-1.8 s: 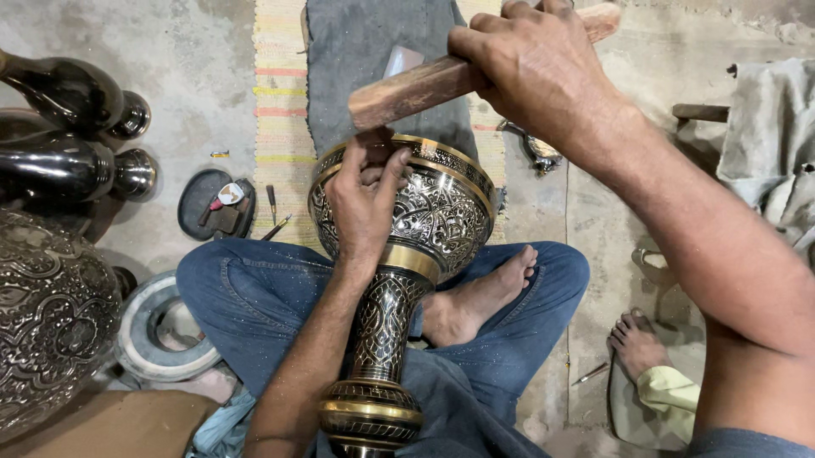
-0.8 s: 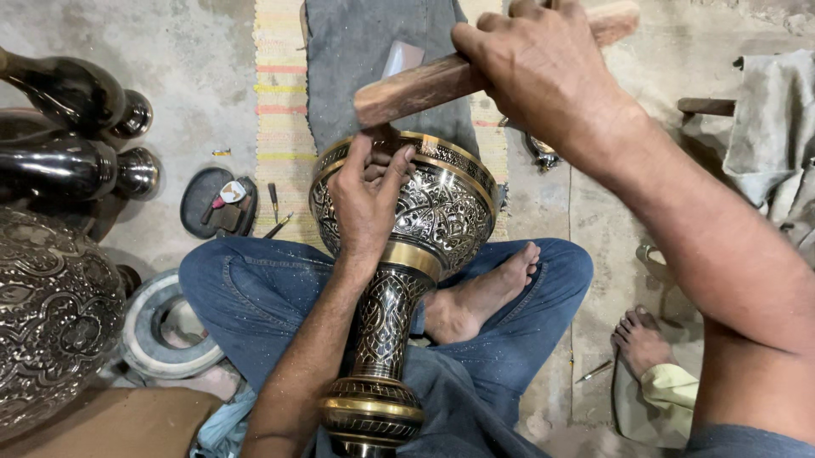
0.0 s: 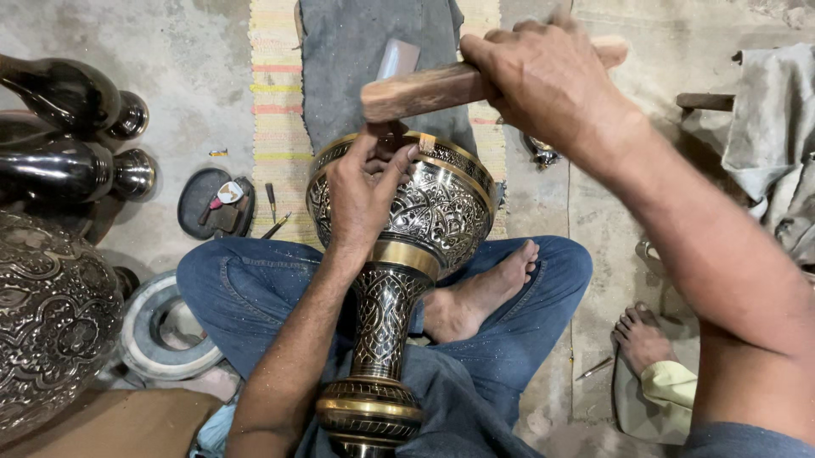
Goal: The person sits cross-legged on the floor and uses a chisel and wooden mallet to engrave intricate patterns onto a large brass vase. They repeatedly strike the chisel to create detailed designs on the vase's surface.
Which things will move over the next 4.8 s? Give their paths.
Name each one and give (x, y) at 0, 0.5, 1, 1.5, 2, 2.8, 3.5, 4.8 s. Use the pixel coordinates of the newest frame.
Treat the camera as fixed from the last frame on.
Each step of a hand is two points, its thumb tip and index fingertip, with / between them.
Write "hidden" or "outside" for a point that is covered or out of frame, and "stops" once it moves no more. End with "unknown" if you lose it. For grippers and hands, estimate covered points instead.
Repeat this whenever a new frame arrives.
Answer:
wooden mallet stick: (490, 78) (485, 76) (498, 78) (484, 70) (487, 72) (510, 75) (482, 87) (479, 103)
small metal chisel: (392, 137) (407, 130) (418, 128) (399, 138) (377, 162) (378, 166) (384, 159) (400, 149)
left hand: (408, 149)/(400, 137) (416, 150)/(410, 143) (424, 155)/(416, 132) (412, 152)/(405, 140) (401, 167)/(390, 159) (403, 163)/(392, 152) (408, 169)/(397, 156) (412, 174)/(405, 158)
right hand: (486, 74)/(487, 59) (498, 93)/(500, 65) (500, 112)/(506, 88) (491, 95)/(487, 55) (471, 64)/(484, 45) (490, 69)/(489, 58) (478, 102)/(486, 70) (481, 117)/(488, 85)

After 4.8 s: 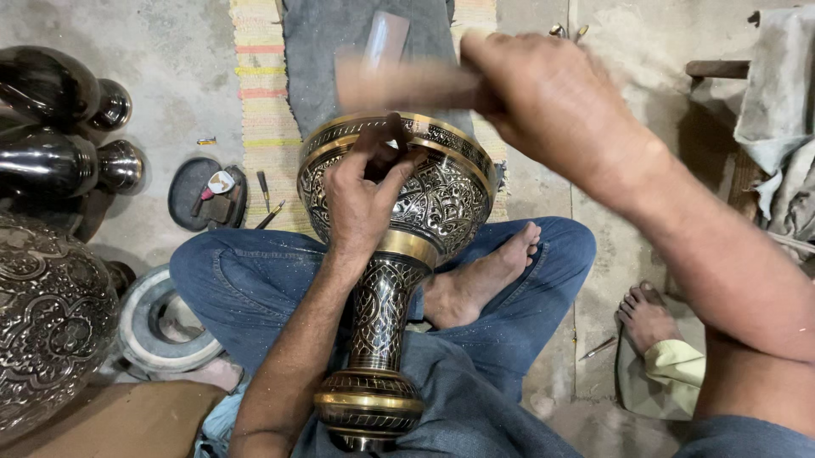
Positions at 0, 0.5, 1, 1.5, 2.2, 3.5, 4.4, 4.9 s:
wooden mallet stick: (471, 87) (493, 88) (498, 80) (514, 100) (516, 102) (506, 157) (515, 198) (532, 192)
small metal chisel: (392, 137) (405, 145) (409, 136) (411, 153) (432, 141) (358, 285) (452, 144) (452, 164)
left hand: (406, 164)/(398, 147) (416, 165)/(405, 149) (422, 164)/(413, 148) (427, 170)/(421, 151) (432, 169)/(428, 144) (373, 287)/(371, 275) (441, 171)/(449, 141) (442, 187)/(461, 160)
right hand: (475, 101)/(481, 66) (492, 93)/(494, 67) (499, 109)/(513, 72) (518, 106)/(522, 76) (512, 133)/(526, 86) (480, 157)/(488, 156) (497, 207)/(522, 183) (512, 195)/(538, 170)

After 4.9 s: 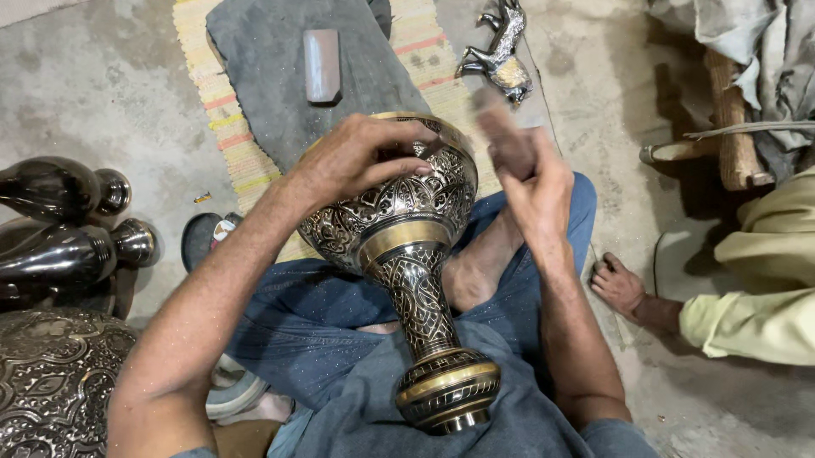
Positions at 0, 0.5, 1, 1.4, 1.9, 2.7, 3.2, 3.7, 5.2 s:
left hand: (426, 172)/(437, 142) (426, 171)/(437, 142) (427, 176)/(441, 146) (427, 176)/(441, 147) (422, 171)/(436, 142) (420, 174)/(427, 144) (421, 175)/(428, 141) (421, 176)/(425, 146) (411, 180)/(416, 148)
right hand: (497, 161)/(514, 130) (504, 169)/(521, 155) (508, 172)/(525, 156) (511, 172)/(527, 153) (504, 171)/(525, 142) (506, 174)/(527, 150) (510, 173)/(526, 146) (505, 170)/(522, 147) (504, 165)/(519, 143)

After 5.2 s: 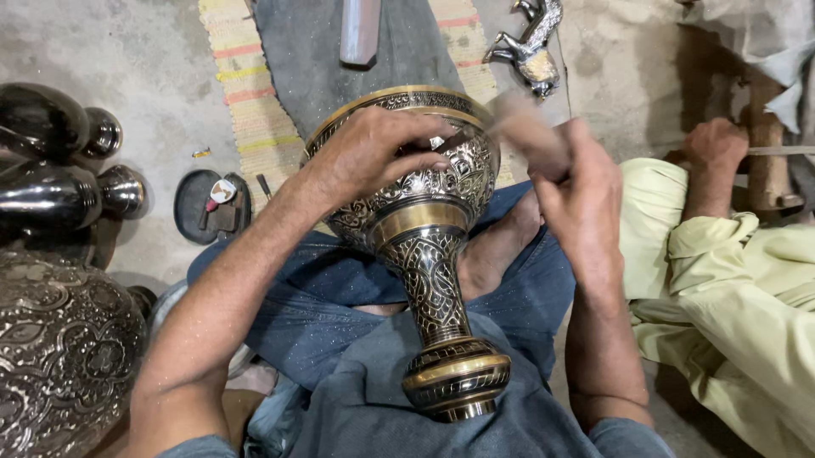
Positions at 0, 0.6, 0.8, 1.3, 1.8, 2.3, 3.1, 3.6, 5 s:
wooden mallet stick: (545, 148) (542, 141) (538, 138) (528, 139) (532, 141) (530, 133) (527, 141) (522, 140) (506, 172)
small metal chisel: (455, 140) (447, 139) (444, 138) (436, 136) (433, 141) (435, 139) (419, 151) (423, 153) (272, 88)
left hand: (443, 166)/(453, 134) (439, 165)/(446, 132) (435, 164)/(441, 132) (431, 164)/(436, 134) (428, 167)/(434, 131) (429, 169)/(432, 137) (422, 173)/(422, 145) (423, 175)/(423, 144) (277, 97)/(264, 89)
right hand: (536, 165)/(558, 145) (537, 162)/(558, 138) (539, 159)/(558, 131) (531, 165)/(556, 133) (533, 162)/(553, 129) (526, 161)/(550, 130) (521, 150)/(532, 120) (525, 161)/(537, 129) (499, 150)/(486, 154)

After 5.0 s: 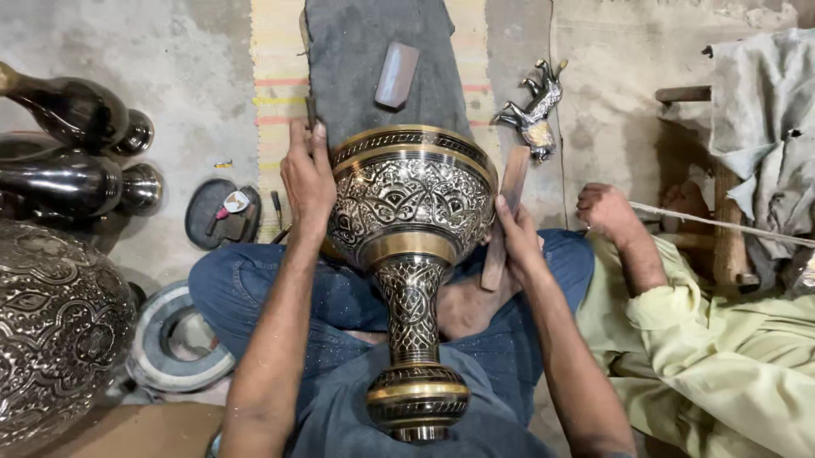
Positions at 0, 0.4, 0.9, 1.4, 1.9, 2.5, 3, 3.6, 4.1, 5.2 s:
wooden mallet stick: (504, 216) (506, 217) (541, 147) (551, 104) (560, 104) (559, 120) (563, 129) (567, 131) (559, 134) (564, 148)
small metal chisel: (312, 117) (327, 117) (421, 176) (414, 187) (417, 190) (416, 197) (415, 194) (415, 197) (418, 198) (424, 200)
left hand: (316, 125)/(305, 117) (329, 117)/(318, 114) (436, 184)/(420, 161) (433, 183)/(420, 167) (438, 183)/(426, 180) (440, 184)/(427, 181) (442, 187)/(426, 186) (440, 186)/(431, 183) (443, 188)/(433, 182) (449, 194)/(440, 181)
right hand: (501, 196)/(488, 199) (501, 200)/(493, 203) (536, 161)/(541, 122) (523, 99)/(526, 83) (527, 113)/(529, 88) (542, 124)/(537, 98) (541, 133)/(541, 101) (543, 143)/(546, 111) (552, 133)/(550, 112) (552, 154)/(555, 131)

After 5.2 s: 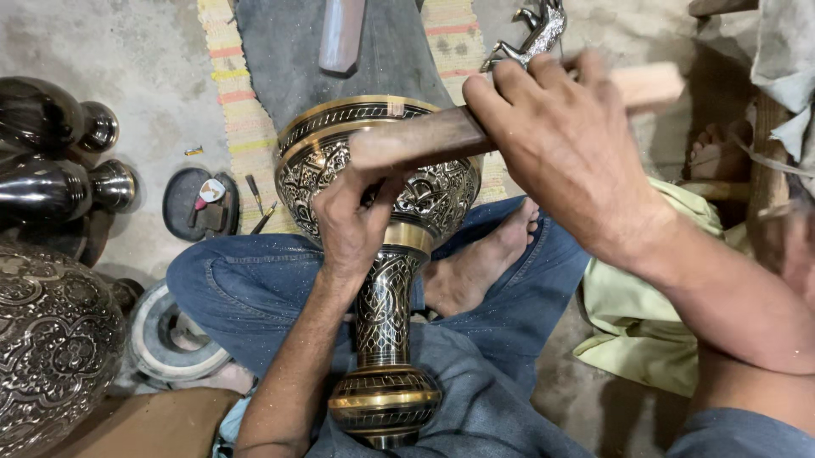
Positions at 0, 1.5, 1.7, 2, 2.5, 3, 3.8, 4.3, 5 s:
wooden mallet stick: (512, 121) (509, 137) (519, 136) (521, 143) (519, 149) (528, 167) (534, 172) (523, 178) (542, 176)
small metal chisel: (372, 188) (385, 190) (385, 193) (387, 194) (392, 194) (399, 199) (427, 193) (415, 190) (411, 189)
left hand: (401, 178)/(389, 165) (411, 183)/(404, 166) (414, 182)/(406, 166) (414, 185)/(409, 165) (418, 188)/(409, 161) (422, 196)/(415, 177) (422, 206)/(424, 182) (419, 199)/(420, 171) (427, 200)/(427, 172)
right hand: (501, 129)/(494, 101) (516, 144)/(519, 114) (514, 143)/(517, 113) (514, 151)/(518, 118) (514, 153)/(521, 119) (525, 181)/(534, 148) (528, 194)/(544, 158) (526, 201)/(521, 154) (539, 193)/(551, 147)

